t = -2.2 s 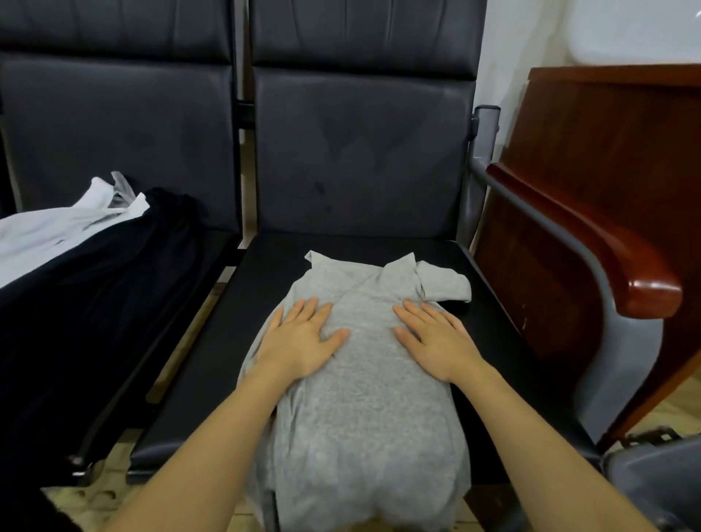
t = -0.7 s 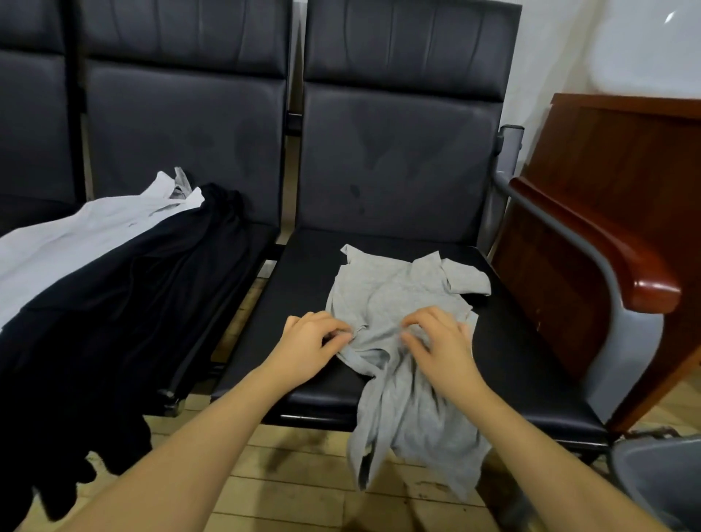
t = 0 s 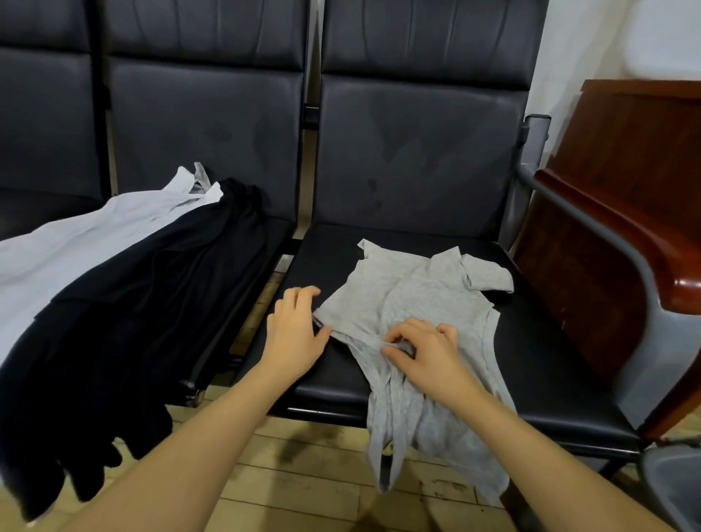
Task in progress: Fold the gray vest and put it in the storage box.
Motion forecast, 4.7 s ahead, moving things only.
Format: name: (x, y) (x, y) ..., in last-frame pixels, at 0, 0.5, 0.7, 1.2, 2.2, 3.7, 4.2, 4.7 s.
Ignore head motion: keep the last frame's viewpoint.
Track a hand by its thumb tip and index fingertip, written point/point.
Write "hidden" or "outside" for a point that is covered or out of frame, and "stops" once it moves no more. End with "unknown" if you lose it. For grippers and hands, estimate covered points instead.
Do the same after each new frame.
gray vest: (414, 351) (411, 356) (407, 354) (405, 356) (430, 357) (459, 281) (496, 233) (481, 265)
left hand: (326, 324)/(320, 296) (327, 325)/(323, 317) (324, 322)/(318, 320) (386, 287)/(380, 292) (443, 332)/(436, 330) (418, 60)/(417, 64) outside (381, 98)/(364, 102)
right hand: (383, 344)/(384, 344) (404, 330)/(404, 312) (398, 340)/(401, 312) (444, 320)/(440, 310) (479, 341)/(481, 344) (617, 72)/(596, 75) outside (659, 119)/(656, 118)

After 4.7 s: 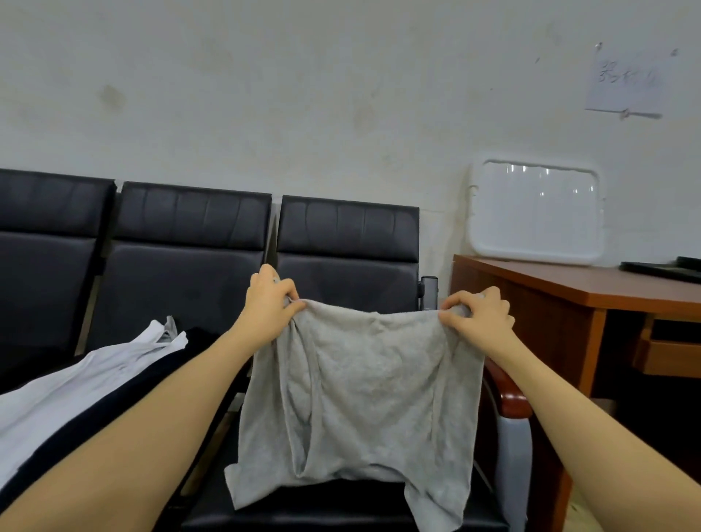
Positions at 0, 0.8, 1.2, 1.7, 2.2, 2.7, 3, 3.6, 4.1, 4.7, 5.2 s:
gray vest: (367, 395) (362, 392) (371, 390) (376, 412) (346, 506) (342, 529) (340, 530) (344, 515) (346, 466) (342, 421) (344, 448)
left hand: (304, 300)/(295, 301) (281, 286)/(279, 290) (289, 250)/(286, 254) (283, 257)/(280, 261) (282, 403)/(271, 399) (270, 435)/(266, 423) (274, 436)/(284, 432) (297, 417)/(296, 421) (303, 377)/(303, 381) (301, 337)/(300, 340) (292, 374)/(287, 377)
right hand: (437, 312)/(439, 310) (458, 297)/(457, 299) (479, 254)/(474, 253) (484, 253)/(480, 256) (422, 399)/(422, 400) (406, 431)/(405, 433) (404, 440)/(402, 445) (387, 420)/(386, 421) (387, 379)/(386, 381) (389, 345)/(388, 343) (399, 383)/(396, 382)

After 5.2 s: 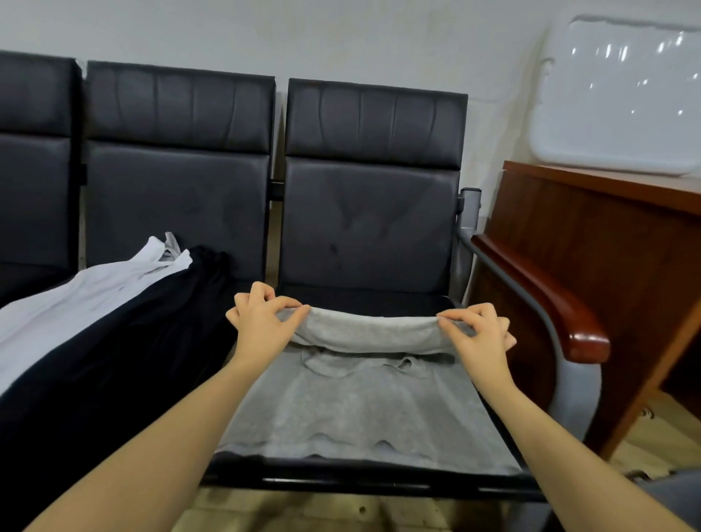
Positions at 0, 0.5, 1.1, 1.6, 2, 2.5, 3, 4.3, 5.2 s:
gray vest: (370, 389) (364, 409) (369, 388) (359, 387) (346, 391) (347, 403) (399, 409) (382, 406) (379, 389)
left hand: (307, 304)/(301, 307) (286, 390)/(276, 406) (356, 401)/(345, 371) (268, 364)/(260, 342) (265, 358)/(268, 333) (327, 338)/(335, 317) (423, 347)/(429, 322) (376, 367)/(383, 352) (367, 408)/(366, 376)
right hand: (440, 319)/(436, 317) (443, 408)/(439, 413) (414, 399)/(414, 371) (377, 378)/(372, 356) (357, 388)/(354, 363) (375, 377)/(368, 365) (435, 384)/(425, 380) (388, 361)/(391, 342) (386, 379)/(386, 369)

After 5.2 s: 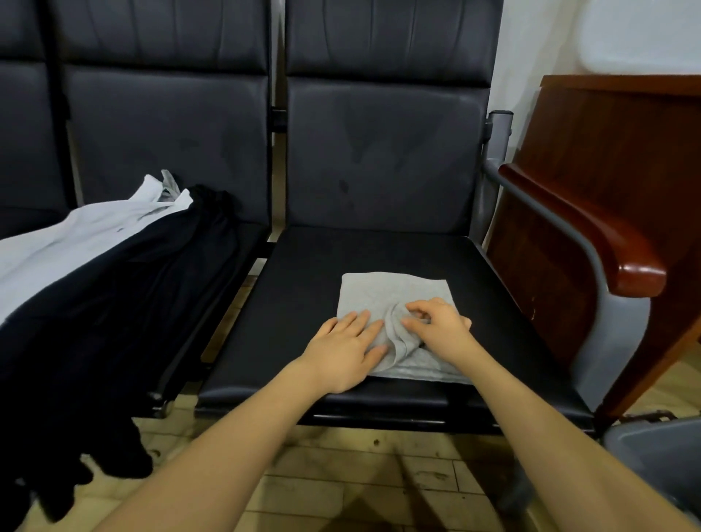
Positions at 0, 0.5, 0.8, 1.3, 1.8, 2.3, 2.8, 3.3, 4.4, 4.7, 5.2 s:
gray vest: (394, 327) (412, 328) (399, 322) (398, 355) (396, 355) (455, 331) outside outside outside outside hidden
left hand: (382, 345)/(380, 313) (398, 323)/(399, 323) (393, 344)/(387, 313) (369, 327)/(370, 306) (356, 316)/(366, 291) (416, 284)/(418, 254) (696, 321)/outside outside outside outside (352, 278)/(356, 244)
right hand: (402, 317)/(402, 307) (449, 293)/(435, 308) (409, 330)/(407, 305) (432, 330)/(426, 337) (434, 335)/(422, 309) (515, 309)/(506, 279) outside outside outside outside (427, 282)/(427, 258)

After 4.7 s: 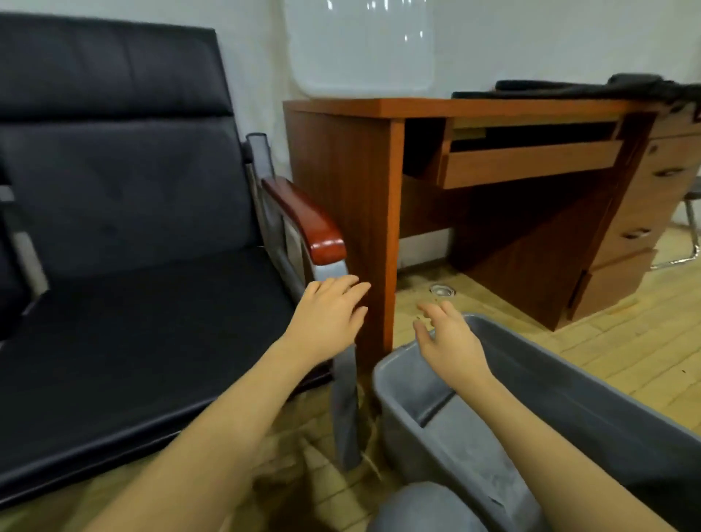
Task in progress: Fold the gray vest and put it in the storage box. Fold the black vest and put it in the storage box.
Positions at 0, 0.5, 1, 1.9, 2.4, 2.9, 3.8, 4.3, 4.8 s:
left hand: (366, 303)/(371, 276) (3, 329)/(13, 293) outside outside outside outside outside outside outside
right hand: (416, 318)/(417, 301) (111, 305)/(118, 283) outside outside outside outside (63, 223)/(59, 219) (46, 342)/(50, 342) outside

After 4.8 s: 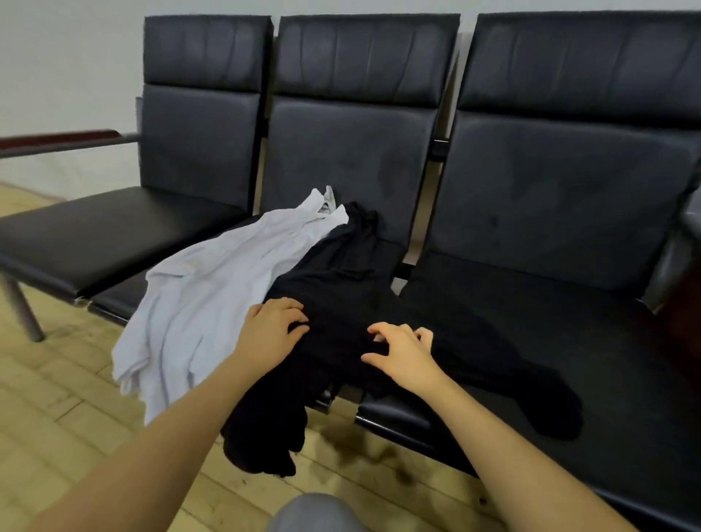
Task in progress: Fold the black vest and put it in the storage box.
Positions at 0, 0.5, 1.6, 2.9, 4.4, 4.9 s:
black vest: (334, 335) (348, 314) (552, 385) (571, 387) (543, 383) (560, 388)
left hand: (309, 321)/(309, 313) (330, 259)/(336, 253) (553, 340)/(552, 317) (568, 348)/(569, 339) (528, 323)/(536, 308) (542, 305)/(542, 285)
right hand: (361, 346)/(366, 323) (409, 286)/(400, 279) (588, 361)/(579, 340) (623, 361)/(614, 349) (557, 365)/(563, 351) (578, 376)/(586, 378)

